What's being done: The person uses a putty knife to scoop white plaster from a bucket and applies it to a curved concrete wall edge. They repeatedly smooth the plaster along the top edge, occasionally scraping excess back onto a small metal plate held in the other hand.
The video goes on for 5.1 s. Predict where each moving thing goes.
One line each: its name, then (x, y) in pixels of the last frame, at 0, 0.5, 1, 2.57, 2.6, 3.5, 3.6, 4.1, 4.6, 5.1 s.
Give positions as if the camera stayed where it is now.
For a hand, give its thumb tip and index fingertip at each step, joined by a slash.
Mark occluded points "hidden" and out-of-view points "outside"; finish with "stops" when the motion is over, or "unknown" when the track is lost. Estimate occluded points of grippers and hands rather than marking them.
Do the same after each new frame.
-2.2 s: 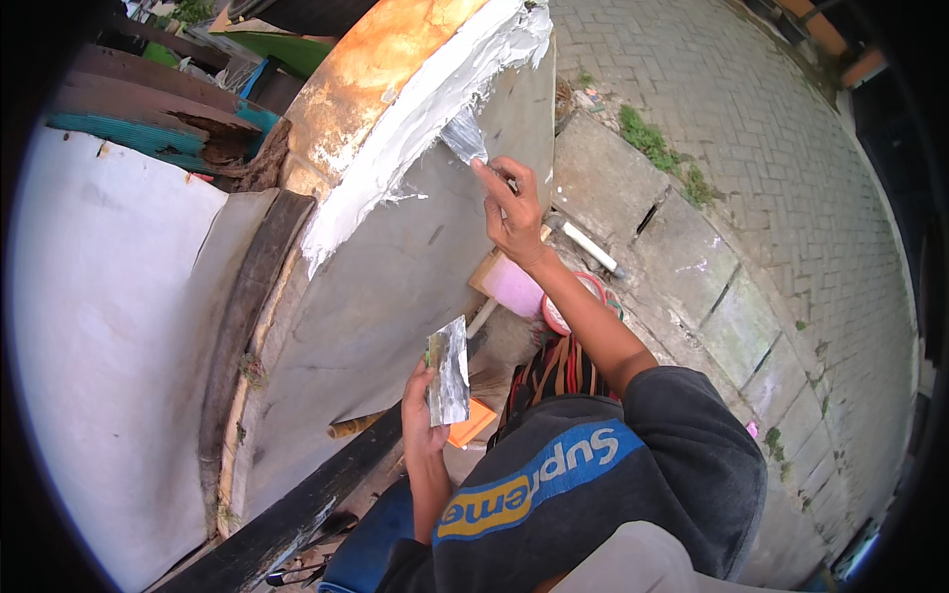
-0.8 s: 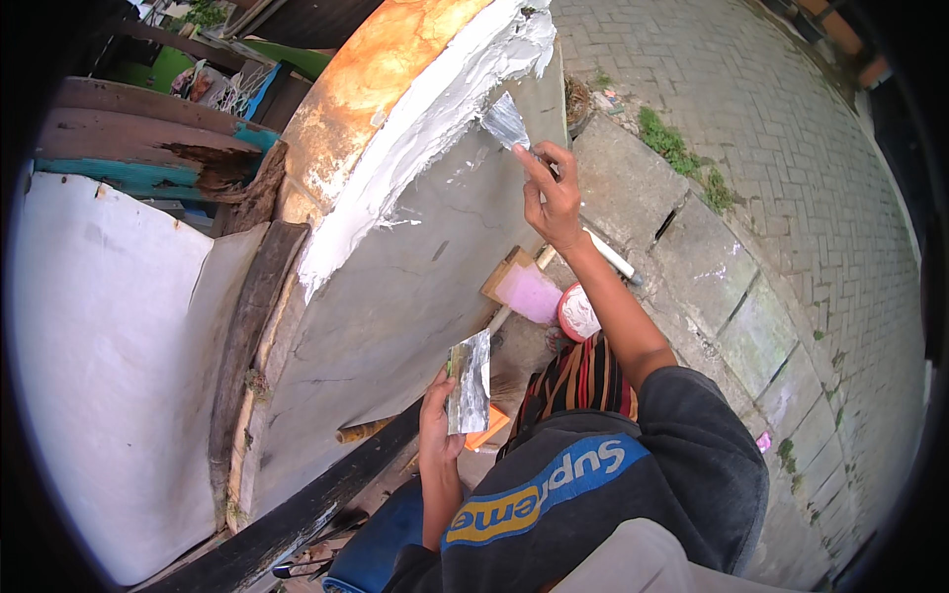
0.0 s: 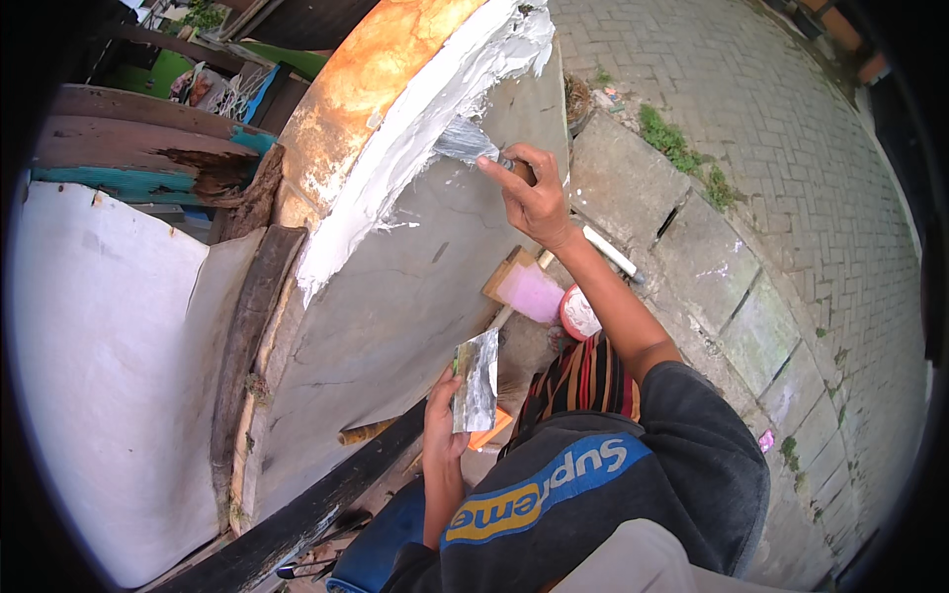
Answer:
wooden-handled putty knife: (488, 153) (530, 107) (508, 109) (591, 105) (594, 103) (549, 112) (536, 130) (488, 135) (525, 119) (491, 171)
small rectangular metal plate: (474, 382) (476, 382) (476, 379) (500, 361) (500, 361) (465, 362) (469, 360) (474, 360) (477, 359) (482, 359)
left hand: (456, 378)/(468, 356) (457, 378)/(469, 356) (457, 376)/(469, 353) (484, 354)/(494, 334) (482, 354)/(492, 334) (443, 360)/(455, 338) (445, 356)/(456, 337) (453, 357)/(464, 335) stops
right hand: (515, 176)/(486, 157) (538, 146)/(528, 110) (506, 166)/(507, 114) (611, 116)/(595, 90) (611, 113)/(595, 88) (564, 143)/(555, 92) (543, 164)/(541, 103) (467, 205)/(504, 122) (509, 167)/(533, 98) (482, 226)/(501, 141)

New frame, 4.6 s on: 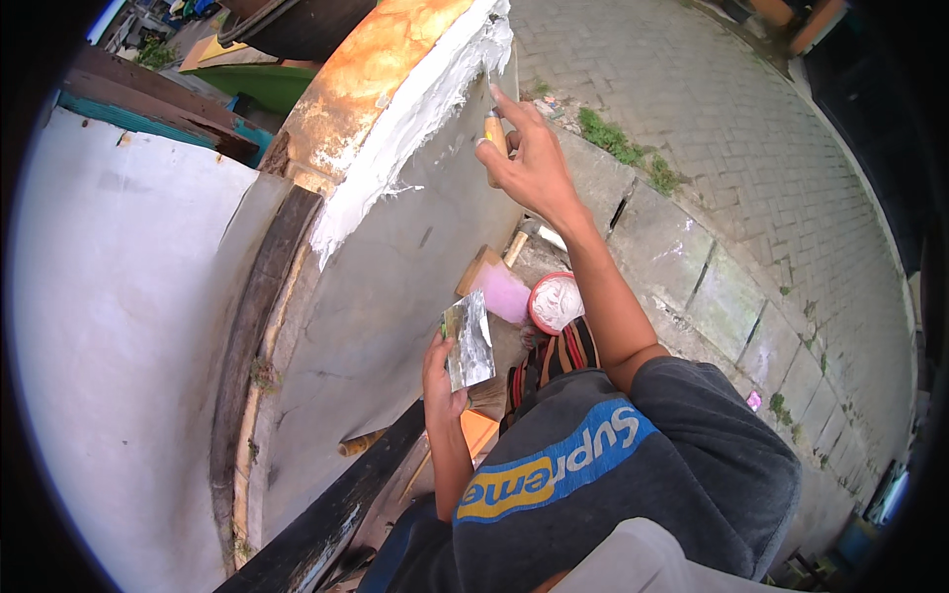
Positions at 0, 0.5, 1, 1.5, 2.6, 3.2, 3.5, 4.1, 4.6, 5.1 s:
wooden-handled putty knife: (492, 108) (472, 147) (474, 133) (431, 217) (388, 270) (385, 323) (515, 289) (592, 300) (594, 286) (627, 248)
small rectangular metal plate: (467, 341) (471, 341) (472, 340) (476, 350) (462, 376) (461, 322) (458, 338) (510, 336) (542, 332) (496, 336)
left hand: (448, 340)/(454, 321) (449, 339)/(457, 323) (451, 339)/(458, 320) (452, 337)/(458, 318) (434, 347)/(442, 335) (432, 345)/(439, 328) (435, 338)/(438, 316) (492, 325)/(496, 316) (524, 331)/(532, 326) (469, 339)/(462, 308)
right hand: (483, 148)/(497, 92) (469, 192)/(477, 125) (466, 184)/(476, 122) (437, 283)/(433, 200) (383, 360)/(390, 246) (411, 410)/(387, 304) (555, 306)/(530, 286) (601, 286)/(600, 298) (629, 295)/(610, 282) (644, 260)/(627, 252)

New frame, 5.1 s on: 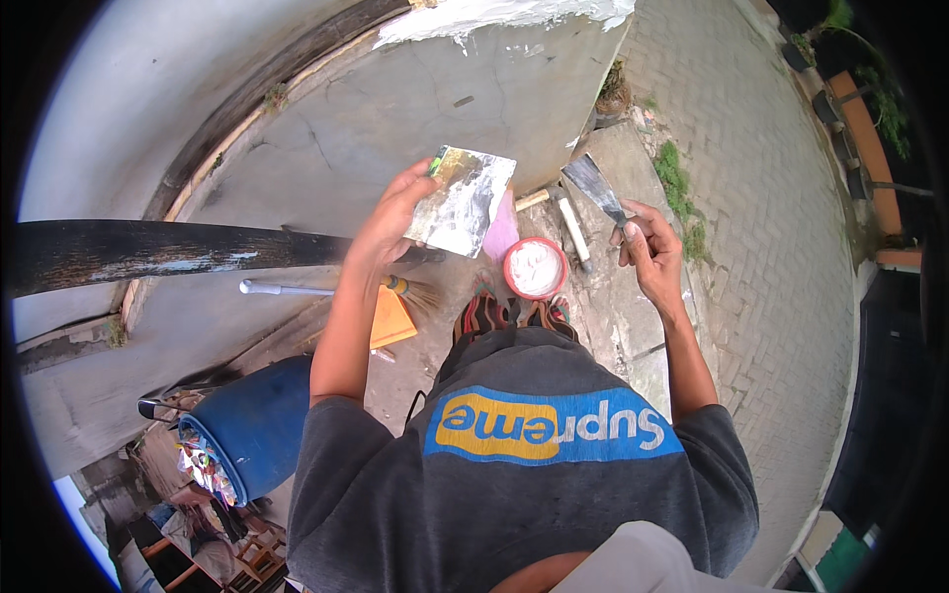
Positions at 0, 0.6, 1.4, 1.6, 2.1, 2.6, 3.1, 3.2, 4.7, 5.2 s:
wooden-handled putty knife: (612, 209) (501, 233) (476, 60) (479, 43) (480, 40) (487, 39) (508, 31) (514, 30) (487, 217) (490, 34)
small rectangular metal plate: (461, 200) (433, 221) (447, 268) (441, 267) (445, 255) (447, 255) (447, 235) (445, 228) (438, 204) (447, 237)
left hand: (438, 182)/(451, 165) (429, 203)/(442, 205) (434, 258)/(440, 261) (430, 258)/(438, 260) (435, 245)/(440, 250) (437, 243)/(443, 248) (433, 224)/(443, 225) (432, 215)/(443, 214) (423, 189)/(436, 189) (435, 221)/(448, 220)
right hand: (620, 229)/(610, 212) (518, 226)/(507, 234) (483, 95)/(483, 66) (496, 76)/(487, 47) (518, 67)/(488, 41) (522, 64)/(494, 38) (533, 62)/(516, 31) (534, 63)/(521, 36) (511, 206)/(490, 208) (522, 72)/(497, 41)

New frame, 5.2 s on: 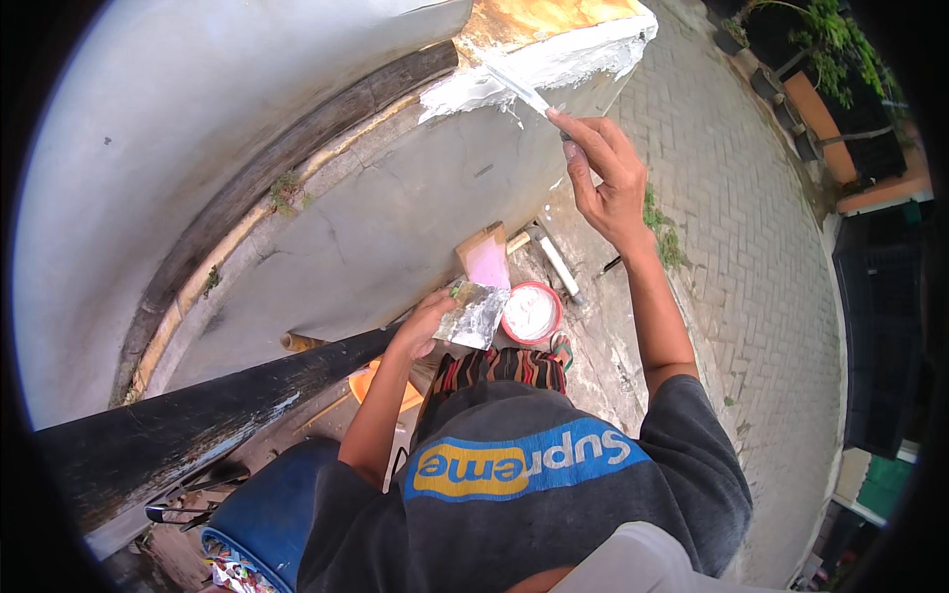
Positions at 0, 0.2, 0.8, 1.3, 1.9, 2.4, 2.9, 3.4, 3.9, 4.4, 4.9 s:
wooden-handled putty knife: (540, 104) (528, 106) (529, 103) (538, 104) (507, 135) (490, 135) (611, 258) (617, 294) (567, 325) (547, 312) (541, 328)
small rectangular metal plate: (472, 314) (471, 322) (481, 327) (488, 328) (488, 328) (459, 296) (462, 253) (491, 323) (502, 354) (503, 336) (501, 336)
left hand: (457, 300)/(467, 295) (456, 306)/(461, 300) (466, 312)/(476, 307) (473, 312)/(477, 307) (474, 312)/(482, 305) (441, 283)/(453, 271) (448, 270)/(438, 247) (479, 323)/(477, 317) (499, 354)/(504, 355) (500, 336)/(503, 334) (498, 335)/(501, 334)
right hand: (573, 146)/(554, 115) (567, 143)/(538, 115) (578, 137)/(542, 110) (572, 148)/(544, 114) (545, 178)/(518, 143) (512, 187)/(504, 145) (621, 274)/(612, 250) (630, 300)/(617, 292) (573, 326)/(571, 325) (551, 317)/(551, 315) (546, 330)/(544, 326)

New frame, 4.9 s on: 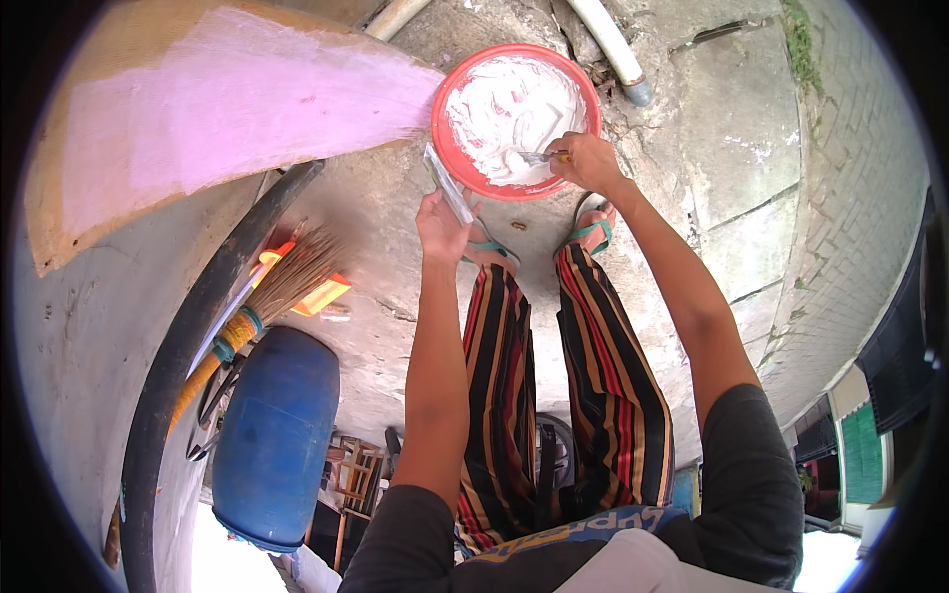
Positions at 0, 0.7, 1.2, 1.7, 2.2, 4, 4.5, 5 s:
wooden-handled putty knife: (544, 157) (549, 120) (550, 147) (631, 265) hidden hidden hidden hidden
small rectangular metal plate: (448, 184) (464, 190) (457, 182) (496, 230) hidden hidden hidden hidden
left hand: (436, 189)/(453, 172) (449, 191)/(459, 166) (440, 188)/(450, 172) (455, 240)/(465, 190) unknown
right hand: (556, 164)/(552, 152) (565, 124)/(553, 123) (574, 148)/(561, 143) (667, 285)/(646, 263) unknown

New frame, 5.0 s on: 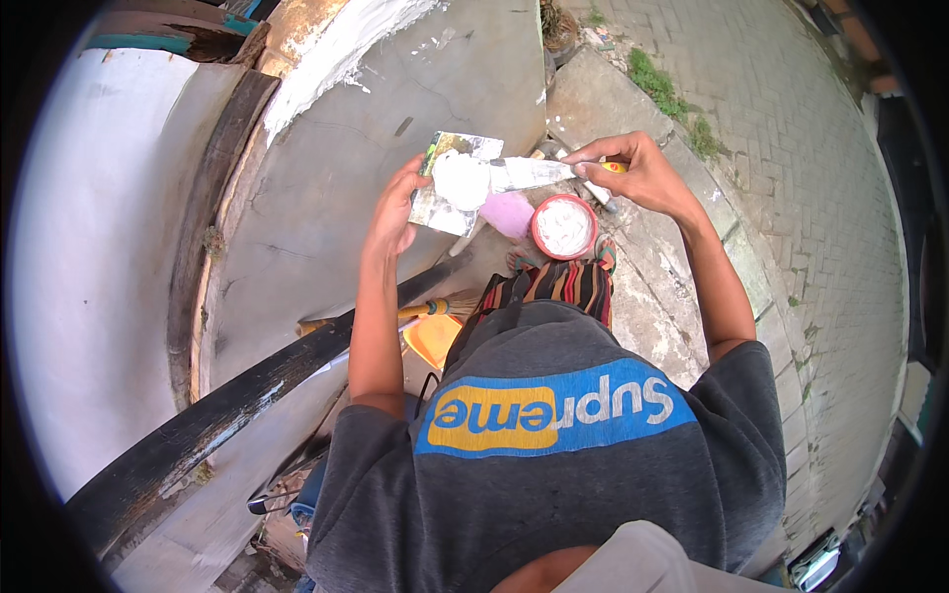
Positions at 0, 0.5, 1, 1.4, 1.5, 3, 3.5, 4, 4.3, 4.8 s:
wooden-handled putty knife: (559, 172) (544, 187) (511, 218) (509, 181) (508, 170) (352, 96) (344, 116) (349, 128) (367, 135) (366, 107)
small rectangular metal plate: (455, 182) (460, 193) (477, 206) (466, 206) (458, 203) (432, 181) (433, 184) (428, 199) (431, 205) (443, 203)
left hand: (424, 176)/(427, 156) (435, 191)/(443, 171) (454, 196)/(469, 194) (444, 197)/(459, 183) (435, 198)/(451, 179) (404, 184)/(421, 158) (407, 185)/(424, 157) (410, 192)/(424, 166) (410, 202)/(424, 179) (416, 204)/(430, 182)
right hand: (584, 173)/(569, 164) (562, 188)/(551, 179) (545, 219)/(529, 215) (528, 174)/(515, 172) (526, 161)/(510, 159) (408, 120)/(360, 109) (402, 140)/(347, 129) (389, 169)/(344, 140) (409, 173)/(360, 147) (426, 143)/(360, 125)

